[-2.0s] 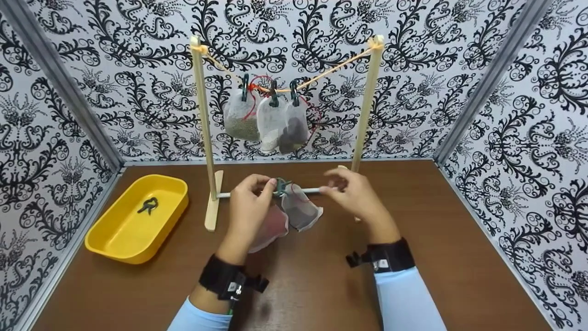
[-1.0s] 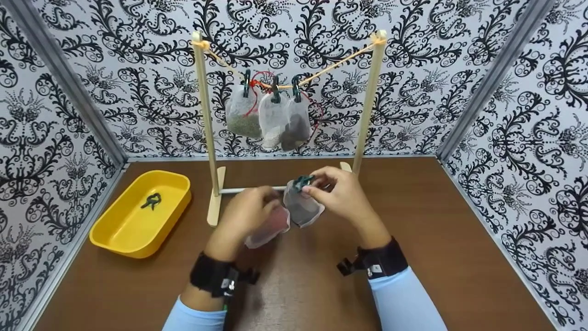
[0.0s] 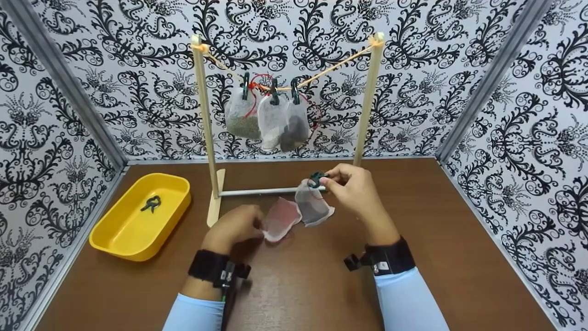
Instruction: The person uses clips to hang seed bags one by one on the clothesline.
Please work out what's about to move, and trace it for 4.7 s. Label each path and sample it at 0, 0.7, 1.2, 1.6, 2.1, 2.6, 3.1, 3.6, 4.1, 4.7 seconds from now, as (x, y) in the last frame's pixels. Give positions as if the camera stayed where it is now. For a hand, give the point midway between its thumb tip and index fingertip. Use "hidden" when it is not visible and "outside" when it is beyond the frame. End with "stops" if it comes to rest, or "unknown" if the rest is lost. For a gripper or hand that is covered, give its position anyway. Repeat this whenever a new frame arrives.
mesh bag of red seeds: (281, 219) (259, 186) (225, 132) (218, 99) (225, 94) (225, 99) (225, 109) stops
dark green clip: (317, 179) (318, 179) (310, 137) (265, 60) (235, 63) (230, 68) (233, 76) stops
left hand: (265, 235) (252, 175) (212, 120) (209, 85) (222, 75) (218, 85) (201, 110) (165, 173) (166, 202) (161, 217)
right hand: (325, 183) (327, 179) (317, 135) (276, 57) (239, 55) (233, 68) (305, 96) (367, 162) (363, 199) (363, 204)

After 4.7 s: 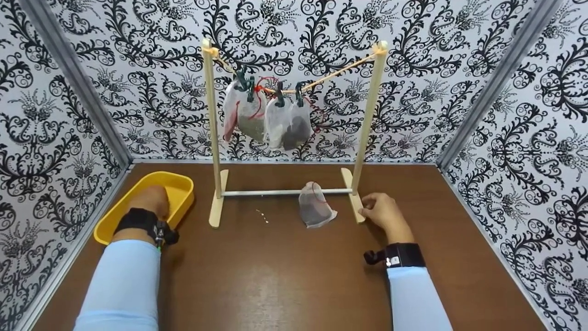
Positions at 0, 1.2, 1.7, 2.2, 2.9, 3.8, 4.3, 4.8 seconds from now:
mesh bag of dark seeds: (315, 206) (315, 206) (315, 206) (315, 206) (315, 206) (319, 207) (312, 167) (326, 131)
dark green clip: hidden (241, 168) (272, 178) (289, 183) (304, 188) (327, 173) (337, 171) (340, 166)
left hand: (164, 215) (237, 166) (271, 178) (285, 183) (297, 189) (308, 195) (310, 172) (322, 127)
right hand: (363, 209) (363, 211) (363, 212) (310, 188) (309, 191) (334, 177) (345, 173) (351, 167)

